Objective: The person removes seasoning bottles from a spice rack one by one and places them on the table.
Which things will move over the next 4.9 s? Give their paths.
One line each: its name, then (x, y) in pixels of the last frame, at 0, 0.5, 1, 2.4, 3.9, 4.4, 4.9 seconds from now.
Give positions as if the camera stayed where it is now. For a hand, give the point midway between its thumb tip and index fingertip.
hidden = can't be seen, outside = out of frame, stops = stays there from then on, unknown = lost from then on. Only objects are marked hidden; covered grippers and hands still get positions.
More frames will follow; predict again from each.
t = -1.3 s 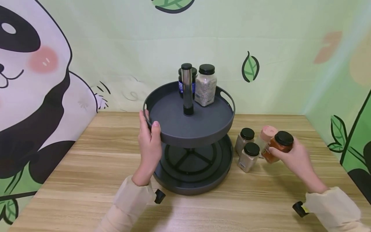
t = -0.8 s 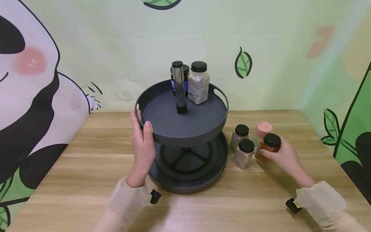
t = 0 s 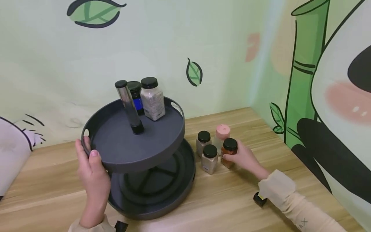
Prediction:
tall clear jar of pale seasoning: (152, 99) (152, 99) (152, 99) (152, 99) (156, 101) (160, 103) (162, 105)

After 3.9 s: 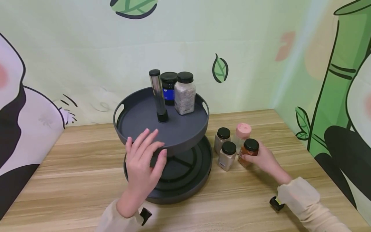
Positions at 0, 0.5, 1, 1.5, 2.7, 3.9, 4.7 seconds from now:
orange spice jar with black lid: (249, 152) (249, 152) (249, 152) (249, 152) (249, 154) (247, 160) (247, 160)
tall clear jar of pale seasoning: (185, 93) (188, 96) (190, 98) (190, 101) stops
left hand: (164, 145) (153, 144) (144, 142) (139, 140) (132, 128) (127, 126) (127, 126)
right hand: (239, 147) (240, 147) (239, 147) (240, 147) (239, 147) (237, 126) (223, 115)

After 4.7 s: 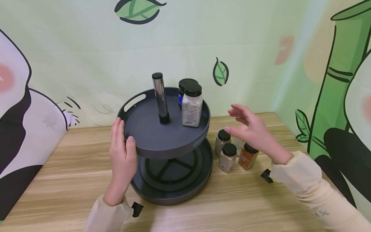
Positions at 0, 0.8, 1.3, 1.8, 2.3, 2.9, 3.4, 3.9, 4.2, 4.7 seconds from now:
right hand: (223, 117) (213, 115) (207, 112) (201, 108) (197, 106) (193, 103) (192, 104) stops

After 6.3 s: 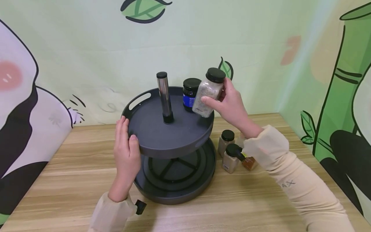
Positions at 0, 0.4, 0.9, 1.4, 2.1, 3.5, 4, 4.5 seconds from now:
tall clear jar of pale seasoning: (209, 93) (216, 91) (226, 92) (235, 97) (243, 106) (261, 116) (269, 116) (272, 118)
right hand: (204, 91) (211, 89) (220, 90) (228, 94) (236, 103) (253, 110) (260, 111) (265, 112)

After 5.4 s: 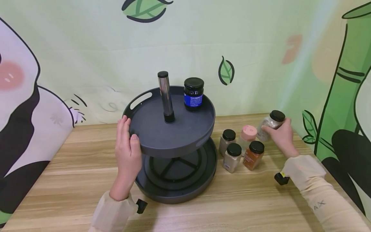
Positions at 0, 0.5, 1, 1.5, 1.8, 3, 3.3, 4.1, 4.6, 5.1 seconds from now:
tall clear jar of pale seasoning: (271, 126) (270, 129) (268, 132) (267, 133) stops
right hand: (263, 121) (262, 124) (260, 127) (259, 129) (259, 130) (259, 132) (260, 130) (261, 121) (260, 117) (251, 115)

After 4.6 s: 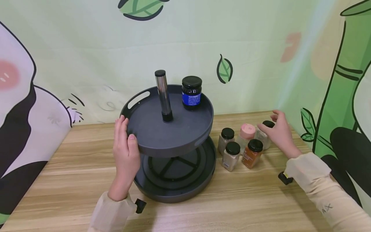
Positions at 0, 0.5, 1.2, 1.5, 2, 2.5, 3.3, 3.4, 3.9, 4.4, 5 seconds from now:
right hand: (258, 115) (250, 114) (240, 111) (235, 109) (228, 106) (222, 103) (212, 97) (211, 95) (207, 92) (202, 90) (197, 89)

